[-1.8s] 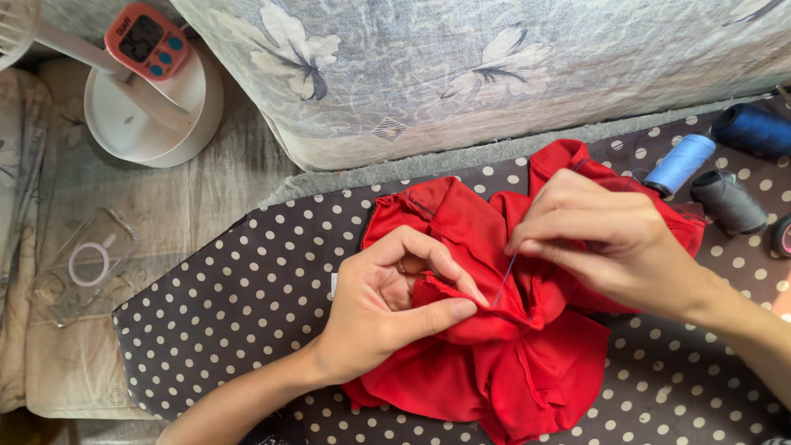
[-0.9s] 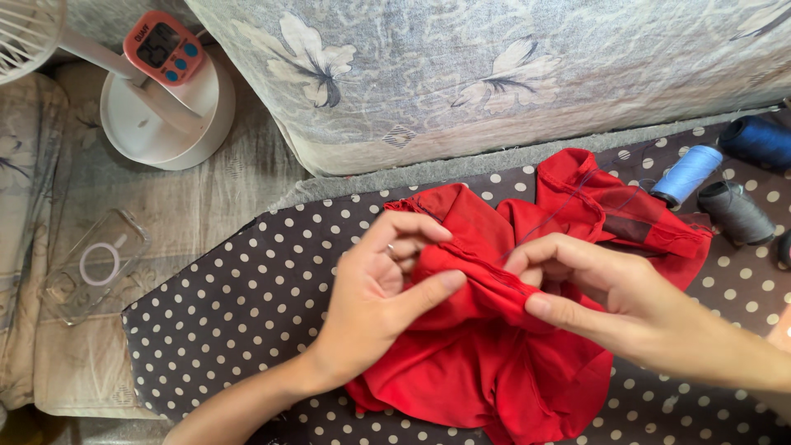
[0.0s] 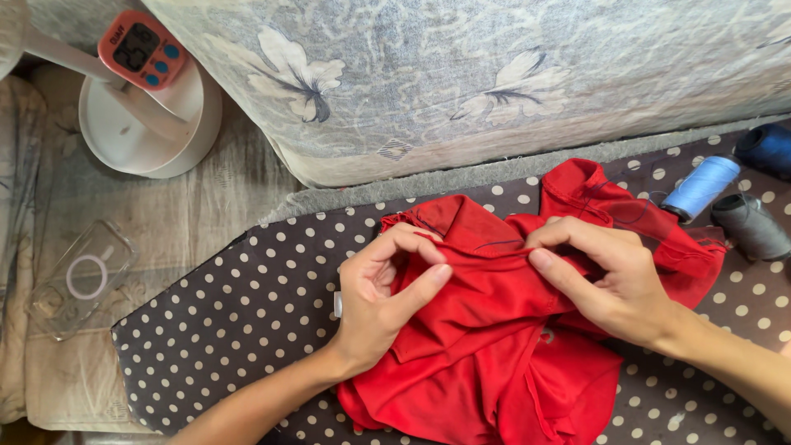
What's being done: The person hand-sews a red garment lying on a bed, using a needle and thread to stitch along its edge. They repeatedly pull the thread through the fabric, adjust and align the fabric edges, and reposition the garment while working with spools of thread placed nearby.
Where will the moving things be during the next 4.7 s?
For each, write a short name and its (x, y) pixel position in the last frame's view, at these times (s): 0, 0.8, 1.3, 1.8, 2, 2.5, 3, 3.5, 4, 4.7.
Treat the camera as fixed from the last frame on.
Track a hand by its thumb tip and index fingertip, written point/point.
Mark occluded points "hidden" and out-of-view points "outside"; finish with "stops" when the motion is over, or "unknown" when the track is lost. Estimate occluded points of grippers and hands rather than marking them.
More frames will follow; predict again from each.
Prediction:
red garment: (504, 315) (501, 325) (497, 315) (495, 317) (496, 317) (488, 325) (475, 342) (472, 335) (477, 340) (489, 339)
left hand: (441, 274)/(436, 264) (467, 316)/(456, 295) (449, 311)/(455, 306) (452, 278)/(422, 270) (446, 278)/(423, 258) (444, 280)/(432, 256) (428, 291)/(422, 265) (428, 285)/(440, 268) (448, 342)/(441, 290) (465, 364)/(439, 301)
right hand: (538, 256)/(535, 249) (502, 307)/(503, 280) (528, 306)/(520, 288) (517, 288)/(514, 273) (515, 291)/(512, 265) (500, 284)/(505, 247) (492, 263)/(490, 243) (487, 283)/(480, 271) (492, 305)/(485, 292) (495, 305)/(498, 285)

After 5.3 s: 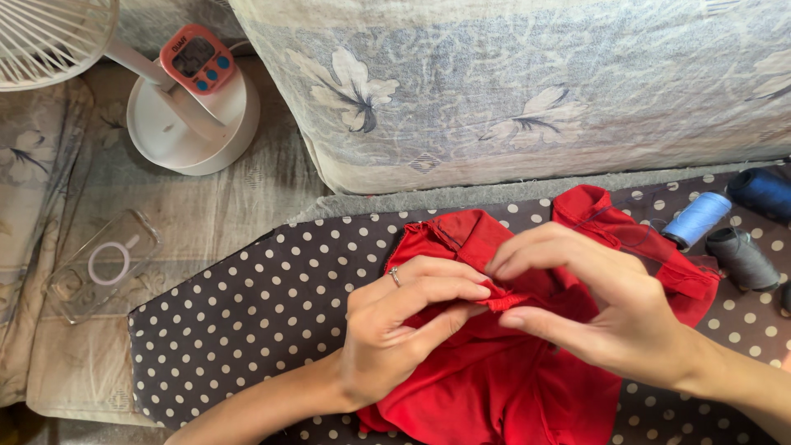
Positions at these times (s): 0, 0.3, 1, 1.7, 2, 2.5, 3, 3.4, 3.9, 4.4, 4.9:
red garment: (513, 336) (512, 332) (509, 367) (500, 370) (498, 382) (501, 304) (496, 338) (503, 330) (516, 328) (557, 323) (556, 325)
left hand: (471, 307)/(479, 289) (483, 305)/(477, 282) (454, 351)/(446, 329) (410, 256)/(431, 231) (384, 286)/(403, 287) (470, 346)/(477, 313) (462, 210)/(474, 209) (454, 241)/(463, 231) (479, 297)/(477, 281) (497, 344)/(506, 312) (490, 321)/(495, 296)
right hand: (512, 320)/(515, 276) (508, 299)/(502, 268) (554, 243)/(543, 236) (590, 210)/(615, 203) (606, 314)/(601, 322) (501, 315)/(505, 313) (525, 256)/(516, 235) (537, 263)/(536, 254) (554, 272)/(554, 253) (724, 214)/(739, 174) (681, 223)/(650, 186)

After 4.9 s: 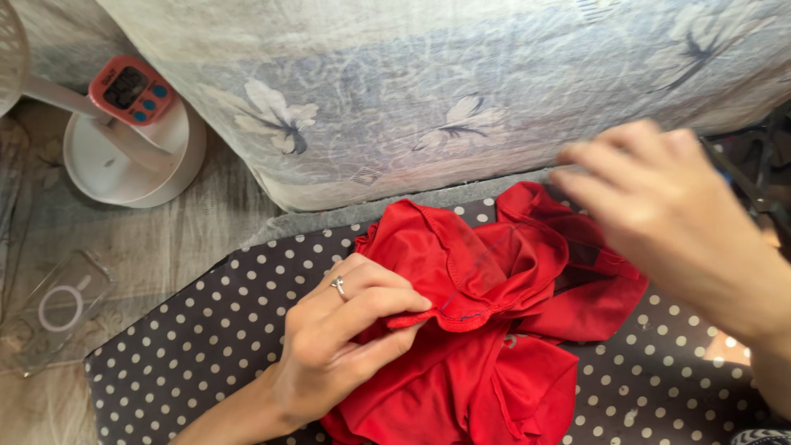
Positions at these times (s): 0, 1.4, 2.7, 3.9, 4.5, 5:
red garment: (476, 321) (464, 313) (467, 304) (462, 305) stops
sewing needle with blue thread: hidden (485, 376) (464, 365) (462, 376) (462, 359) (461, 367)
left hand: (418, 324)/(415, 299) (410, 364)/(428, 325) (422, 390)/(431, 391) (439, 397)/(445, 347) (442, 360)/(440, 325) (436, 384)/(436, 338)
right hand: (600, 211)/(567, 179) (520, 377)/(509, 342) (473, 364)/(480, 340) (485, 376)/(472, 357) (475, 361)/(468, 352) (483, 360)/(469, 348)

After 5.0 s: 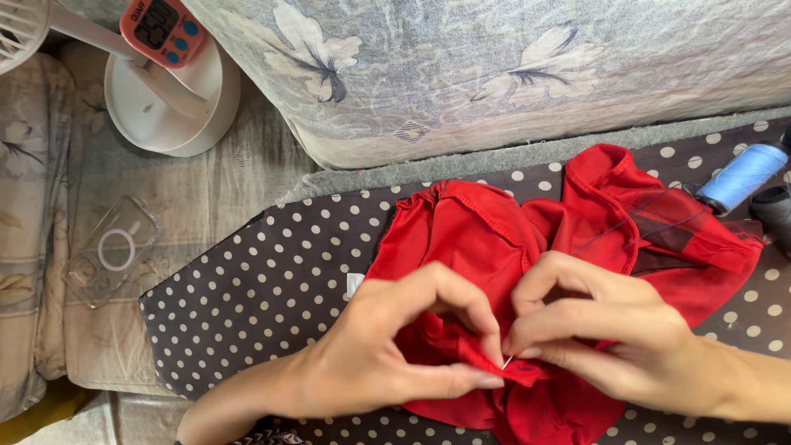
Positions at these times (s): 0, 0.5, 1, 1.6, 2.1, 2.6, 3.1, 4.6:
red garment: (509, 297) (515, 292) (522, 288) (511, 293) (509, 298) (514, 307) (501, 326) (500, 330)
sewing needle with blue thread: (508, 361) (524, 380) (518, 378) (514, 375) (513, 347) (517, 328) (462, 281) (710, 141)
left hand: (479, 383)/(482, 331) (467, 368)/(481, 376) (473, 367)/(483, 378) (482, 393)/(494, 345) (490, 348)/(479, 292) (499, 324)/(463, 281) (474, 268)/(448, 239) (450, 240)/(421, 237)
right hand: (535, 354)/(520, 341) (586, 412)/(538, 361) (582, 403)/(534, 366) (536, 379)/(524, 352) (528, 349)/(530, 334) (523, 340)/(534, 320) (507, 280)/(505, 270) (767, 146)/(728, 130)

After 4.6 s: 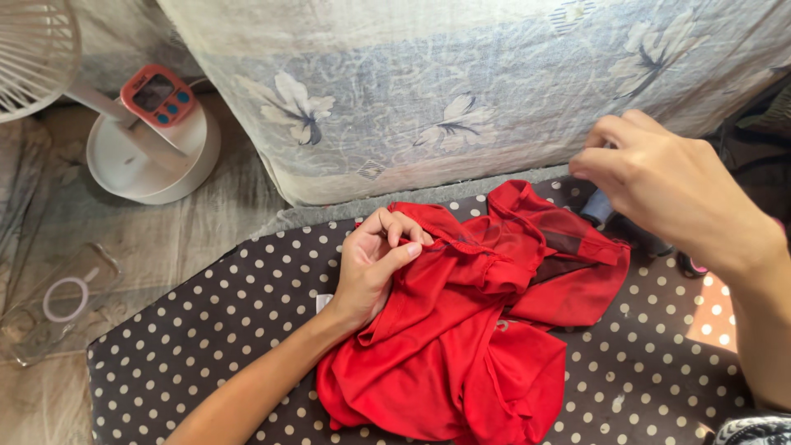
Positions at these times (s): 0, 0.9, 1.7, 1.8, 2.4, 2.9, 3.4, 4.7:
red garment: (457, 315) (454, 298) (458, 304) (455, 302) (453, 299) (449, 295) (459, 295) (472, 294)
sewing needle with blue thread: (573, 173) (473, 235) (571, 138) (601, 131) (444, 228) (488, 314) hidden (548, 153)
left hand: (416, 247)/(394, 245) (423, 247)/(404, 244) (419, 253)/(398, 248) (420, 251)/(397, 247) (419, 272)/(397, 264) (409, 257)/(394, 249) (436, 294)/(423, 280) (421, 288)/(424, 284)
right hand: (602, 175)/(581, 166) (492, 235)/(486, 227) (614, 124)/(605, 135) (657, 103)/(642, 123) (483, 264)/(457, 235) (515, 320)/(492, 309) (479, 295)/(472, 245) (567, 175)/(562, 158)

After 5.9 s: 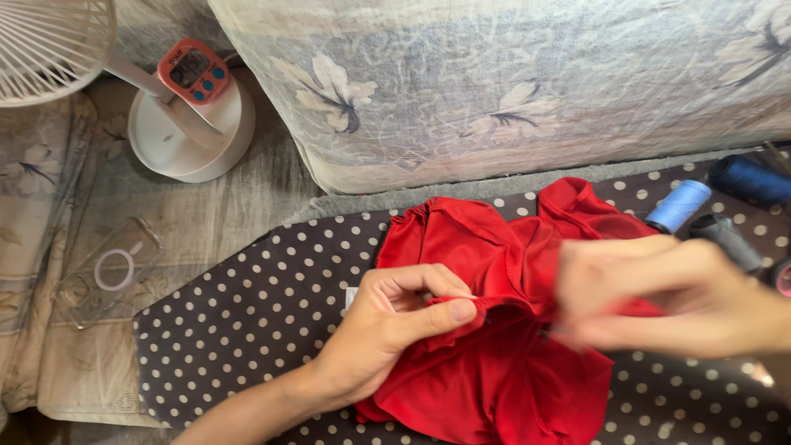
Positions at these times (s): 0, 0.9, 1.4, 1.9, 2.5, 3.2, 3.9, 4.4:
red garment: (501, 319) (502, 315) (503, 316) (503, 317) (505, 314) (503, 315) (517, 314) (512, 314)
sewing needle with blue thread: (550, 334) (499, 309) (500, 306) (500, 307) (501, 322) (606, 241) (615, 167) (556, 208)
left hand: (464, 311)/(466, 312) (467, 304)/(484, 304) (468, 308)/(484, 303) (469, 311)/(485, 303) (483, 320)/(495, 317) (490, 333)/(501, 323) (477, 321)/(488, 317) (481, 319)/(490, 317)
right hand: (609, 349)/(592, 342) (538, 325)/(510, 292) (530, 320)/(511, 293) (531, 320)/(512, 293) (515, 330)/(518, 298) (642, 235)/(635, 224) (659, 179)/(629, 164) (581, 229)/(563, 198)

